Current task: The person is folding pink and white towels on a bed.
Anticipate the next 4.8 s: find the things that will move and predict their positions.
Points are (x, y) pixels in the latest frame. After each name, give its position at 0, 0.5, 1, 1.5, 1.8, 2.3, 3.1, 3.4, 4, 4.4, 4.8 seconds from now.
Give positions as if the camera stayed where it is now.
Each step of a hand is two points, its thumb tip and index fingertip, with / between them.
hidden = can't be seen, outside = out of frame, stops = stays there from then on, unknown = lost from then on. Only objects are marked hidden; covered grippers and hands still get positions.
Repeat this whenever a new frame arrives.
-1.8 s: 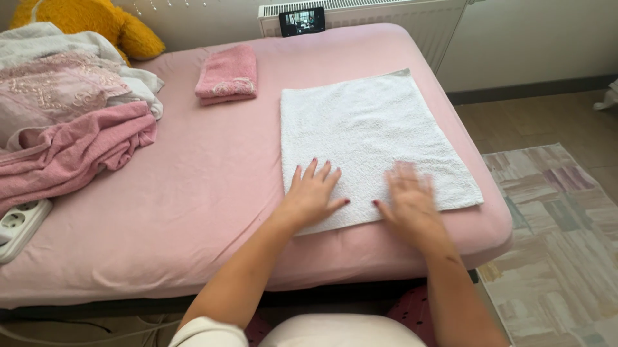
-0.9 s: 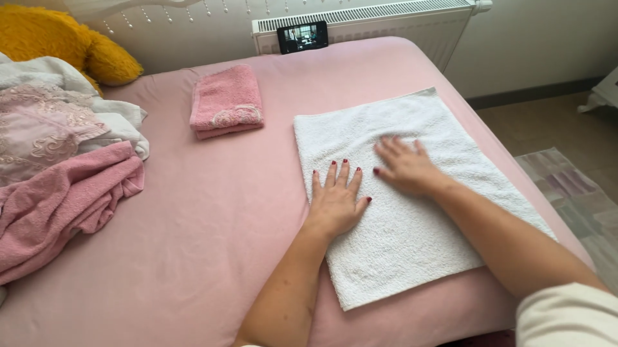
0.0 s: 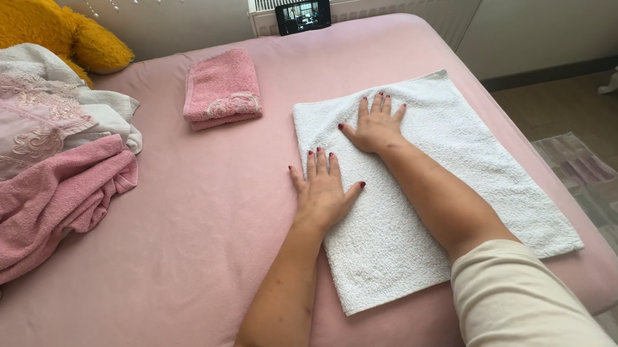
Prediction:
left hand: (363, 184)/(331, 153) (362, 182)/(326, 152) (369, 181)/(323, 148) (365, 185)/(325, 153) (364, 186)/(325, 153) (361, 184)/(324, 154) (360, 185)/(323, 154) (399, 228)/(383, 180) (398, 234)/(377, 187) (450, 245)/(442, 204) (459, 253)/(429, 206)
right hand: (342, 127)/(365, 99) (311, 133)/(330, 103) (291, 137)/(291, 114) (374, 126)/(372, 100) (400, 104)/(401, 82) (378, 112)/(387, 91) (398, 164)/(402, 135) (388, 188)/(390, 153) (457, 186)/(469, 154) (450, 217)/(458, 185) (461, 218)/(471, 186)

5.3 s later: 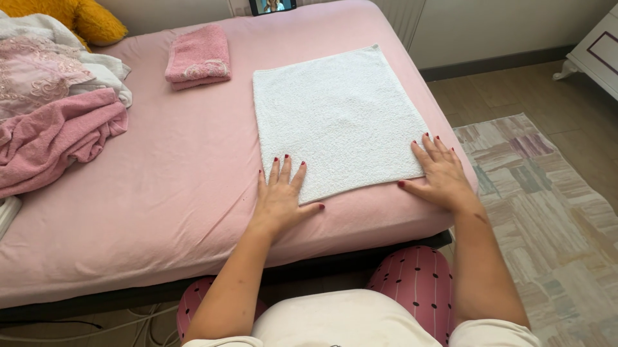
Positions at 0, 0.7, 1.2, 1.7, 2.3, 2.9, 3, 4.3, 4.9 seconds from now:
white towel: (338, 120) (336, 118) (328, 159) (328, 181) (330, 164) (329, 154) (329, 154) (323, 152) (323, 152)
left hand: (325, 206)/(304, 162) (265, 184)/(280, 174) (236, 233)/(251, 219) (226, 223)/(235, 215) (250, 138)/(248, 140) (250, 130)/(244, 136) (248, 131)/(244, 136) (331, 145)/(308, 120) (268, 145)/(242, 131)
right hand: (400, 184)/(414, 143) (435, 161)/(422, 146) (433, 218)/(426, 207) (447, 176)/(439, 166) (398, 112)/(398, 115) (396, 108)/(403, 104) (396, 109)/(404, 105) (342, 148)/(352, 122) (350, 137)/(369, 115)

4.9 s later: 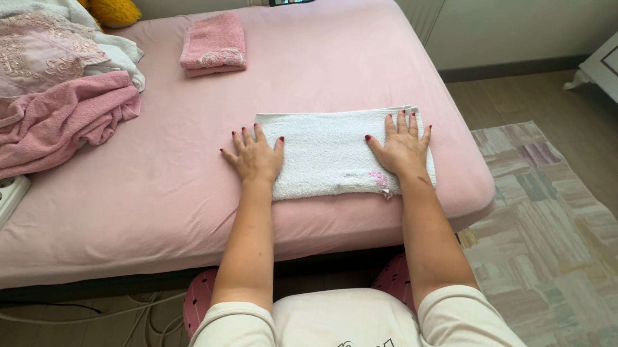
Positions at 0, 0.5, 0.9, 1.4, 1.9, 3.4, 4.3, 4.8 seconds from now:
left hand: (282, 139)/(256, 123) (379, 146)/(370, 127) (363, 168)/(346, 138) (311, 170)/(284, 142) (348, 151)/(323, 120) (293, 127)/(267, 104) (321, 141)/(296, 116) (317, 135)/(291, 115)
right hand: (366, 137)/(387, 116) (380, 143)/(386, 111) (366, 136)/(387, 113) (368, 136)/(388, 115) (368, 136)/(388, 116) (369, 137)/(388, 118) (370, 114)/(384, 97) (371, 170)/(377, 152)

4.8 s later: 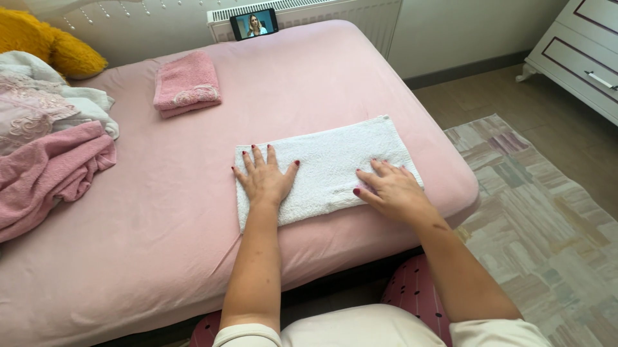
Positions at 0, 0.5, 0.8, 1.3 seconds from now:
right hand: (355, 190)/(359, 171) (345, 155)/(352, 135) (357, 138)/(372, 118) (290, 159)/(300, 134)

